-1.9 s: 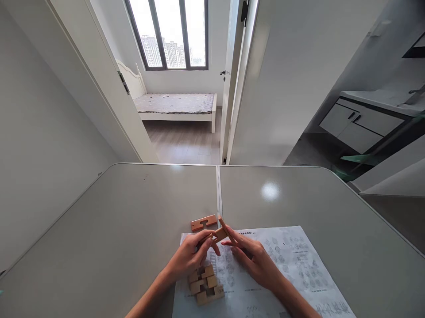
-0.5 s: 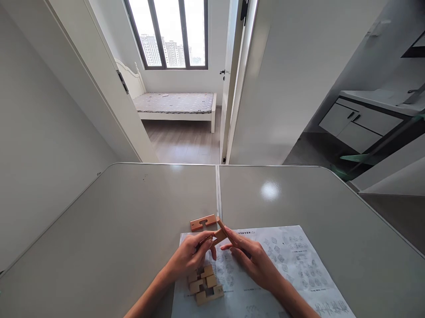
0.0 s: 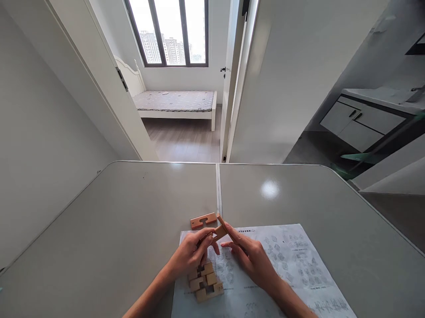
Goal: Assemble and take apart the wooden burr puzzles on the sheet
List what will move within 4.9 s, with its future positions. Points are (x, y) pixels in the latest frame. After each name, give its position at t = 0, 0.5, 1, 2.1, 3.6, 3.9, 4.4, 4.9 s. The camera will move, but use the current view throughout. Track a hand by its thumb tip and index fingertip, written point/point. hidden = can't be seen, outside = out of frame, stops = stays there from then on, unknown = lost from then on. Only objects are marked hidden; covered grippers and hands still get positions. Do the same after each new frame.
flat notched wooden slat: (219, 233) (220, 231) (220, 232) (210, 221) stops
flat slotted wooden slat: (224, 226) (219, 231) (218, 230) (209, 224) stops
reddish wooden slat with T-shaped slot: (203, 221) (203, 221) (203, 221) (203, 221) (214, 239) (216, 242) (220, 236) (219, 236)
left hand: (214, 237)/(220, 239) (215, 238)/(222, 240) (215, 238)/(221, 240) (204, 227)/(210, 231) stops
right hand: (233, 245)/(225, 224) (227, 248)/(219, 227) (226, 250)/(218, 228) (230, 245)/(223, 228) (227, 252)/(218, 242) (223, 256)/(212, 245) (227, 251)/(220, 246) (227, 252)/(221, 246)

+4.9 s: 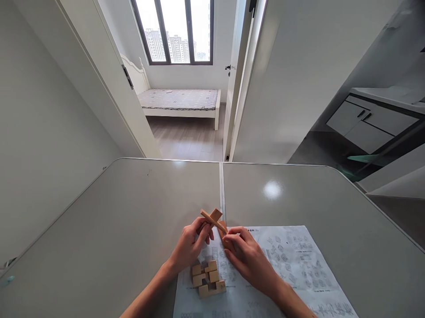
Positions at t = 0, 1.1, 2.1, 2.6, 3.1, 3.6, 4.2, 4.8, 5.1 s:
reddish wooden slat with T-shaped slot: (222, 233) (222, 241) (224, 240) (224, 241) (224, 240) (225, 240) (225, 240) (226, 241) (229, 242)
right hand: (229, 249)/(224, 243) (227, 258)/(224, 244) (227, 257)/(225, 244) (226, 257)/(225, 245) (227, 257)/(225, 244) (227, 257)/(225, 244) (227, 257)/(225, 244) (226, 257)/(227, 245) (225, 260)/(231, 249)

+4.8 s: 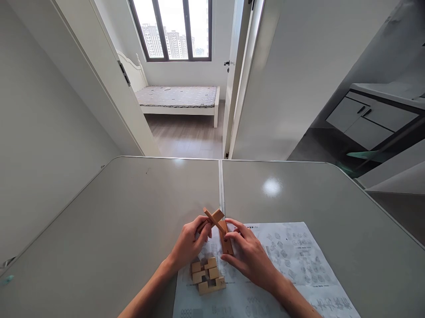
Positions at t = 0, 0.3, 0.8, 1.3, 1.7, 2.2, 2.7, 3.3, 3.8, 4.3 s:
flat notched wooden slat: (216, 216) (216, 217) (219, 224) (225, 235) (220, 237) (227, 238) (228, 239) (217, 235) stops
flat slotted wooden slat: (214, 221) (214, 221) (216, 225) (222, 233) (224, 234) (227, 235) (225, 238) (219, 237) stops
reddish wooden slat with T-shaped slot: (226, 238) (229, 239) (245, 226) (237, 240) (224, 237) (226, 238) (224, 239) (218, 228) (218, 227) (220, 230)
left hand: (211, 224)/(214, 228) (211, 225)/(213, 229) (211, 227)/(214, 232) (217, 236)/(219, 238) (217, 237)/(218, 242) (218, 238)/(221, 238) (215, 239)/(221, 237) (210, 232)/(215, 236) (207, 228)/(212, 235) (210, 231)/(213, 238)
right hand: (225, 254)/(227, 242) (225, 256)/(230, 246) (238, 238)/(248, 228) (230, 262)/(244, 241) (216, 258)/(229, 233) (219, 258)/(228, 235) (217, 259)/(224, 233) (220, 244)/(219, 218) (221, 235)/(219, 241) (224, 236)/(223, 247)

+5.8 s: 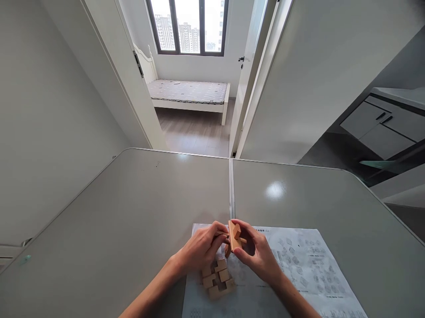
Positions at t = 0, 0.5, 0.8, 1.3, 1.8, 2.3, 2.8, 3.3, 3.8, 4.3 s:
flat notched wooden slat: (232, 239) (231, 238) (231, 238) (230, 238) (231, 244) (277, 237) (324, 237) stops
flat slotted wooden slat: (234, 237) (235, 236) (235, 236) (234, 238) (228, 244) (277, 236) (322, 238) (323, 236) stops
reddish wooden slat with T-shaped slot: (234, 237) (235, 237) (235, 239) (232, 242) (226, 246) (276, 237) (322, 238) (322, 236) stops
pale notched wooden burr blocks: (217, 279) (217, 279) (217, 279) (217, 279) (217, 279) (217, 279) (217, 279) (217, 279) (217, 279) (234, 248)
left hand: (225, 237)/(228, 238) (227, 243)/(225, 240) (224, 242)/(223, 243) (225, 240)/(223, 242) (222, 237)/(227, 233) (215, 225)/(221, 222) (220, 227)/(222, 228) (221, 227)/(222, 230) (211, 214)/(216, 218) (221, 223)/(221, 228)
right hand: (232, 248)/(231, 224) (233, 247)/(230, 224) (232, 253)/(231, 223) (230, 259)/(230, 225) (221, 262)/(221, 225) (269, 247)/(275, 221) (320, 234)/(321, 235) (326, 228)/(334, 226) (222, 308)/(217, 263) (237, 259)/(231, 239)

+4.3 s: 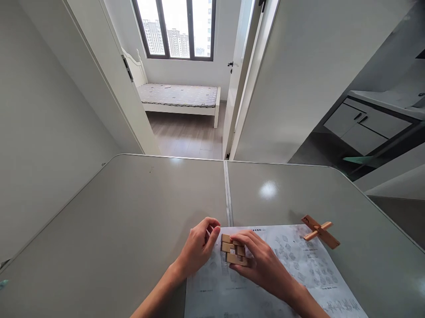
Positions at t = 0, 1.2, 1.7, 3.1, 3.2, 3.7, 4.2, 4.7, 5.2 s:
pale notched wooden burr blocks: (234, 251) (233, 239) (235, 236) (237, 247) (238, 250) (237, 252) stops
left hand: (220, 227)/(220, 231) (222, 233)/(224, 227) (226, 236)/(227, 233) (235, 267)/(235, 227) (234, 269)/(239, 231) (240, 269)/(240, 241) (237, 265)/(239, 244) (241, 277)/(240, 241) (244, 279)/(242, 241)
right hand: (237, 262)/(230, 242) (240, 254)/(247, 251) (254, 234)/(241, 236) (245, 253)/(236, 235) (243, 258)/(234, 237) (239, 267)/(230, 238) (240, 264)/(231, 242) (239, 264)/(231, 240) (238, 266)/(230, 244)

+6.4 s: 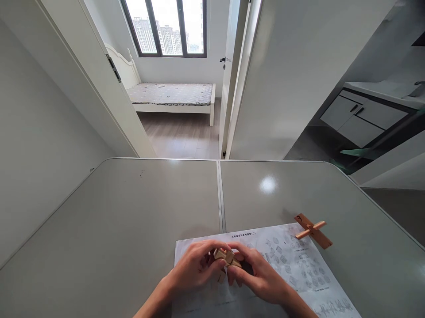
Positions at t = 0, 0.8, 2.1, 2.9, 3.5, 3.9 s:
pale notched wooden burr blocks: (226, 261) (225, 262) (224, 263) (227, 266) (207, 231) (209, 229)
left hand: (221, 260)/(229, 255) (225, 263)/(232, 259) (225, 263)/(232, 261) (231, 292)/(233, 251) (216, 246)/(207, 221) (217, 243)/(208, 220)
right hand: (228, 269)/(218, 255) (228, 272)/(218, 260) (226, 267)/(219, 260) (229, 262)/(221, 258) (225, 263)/(224, 250) (227, 258)/(225, 256)

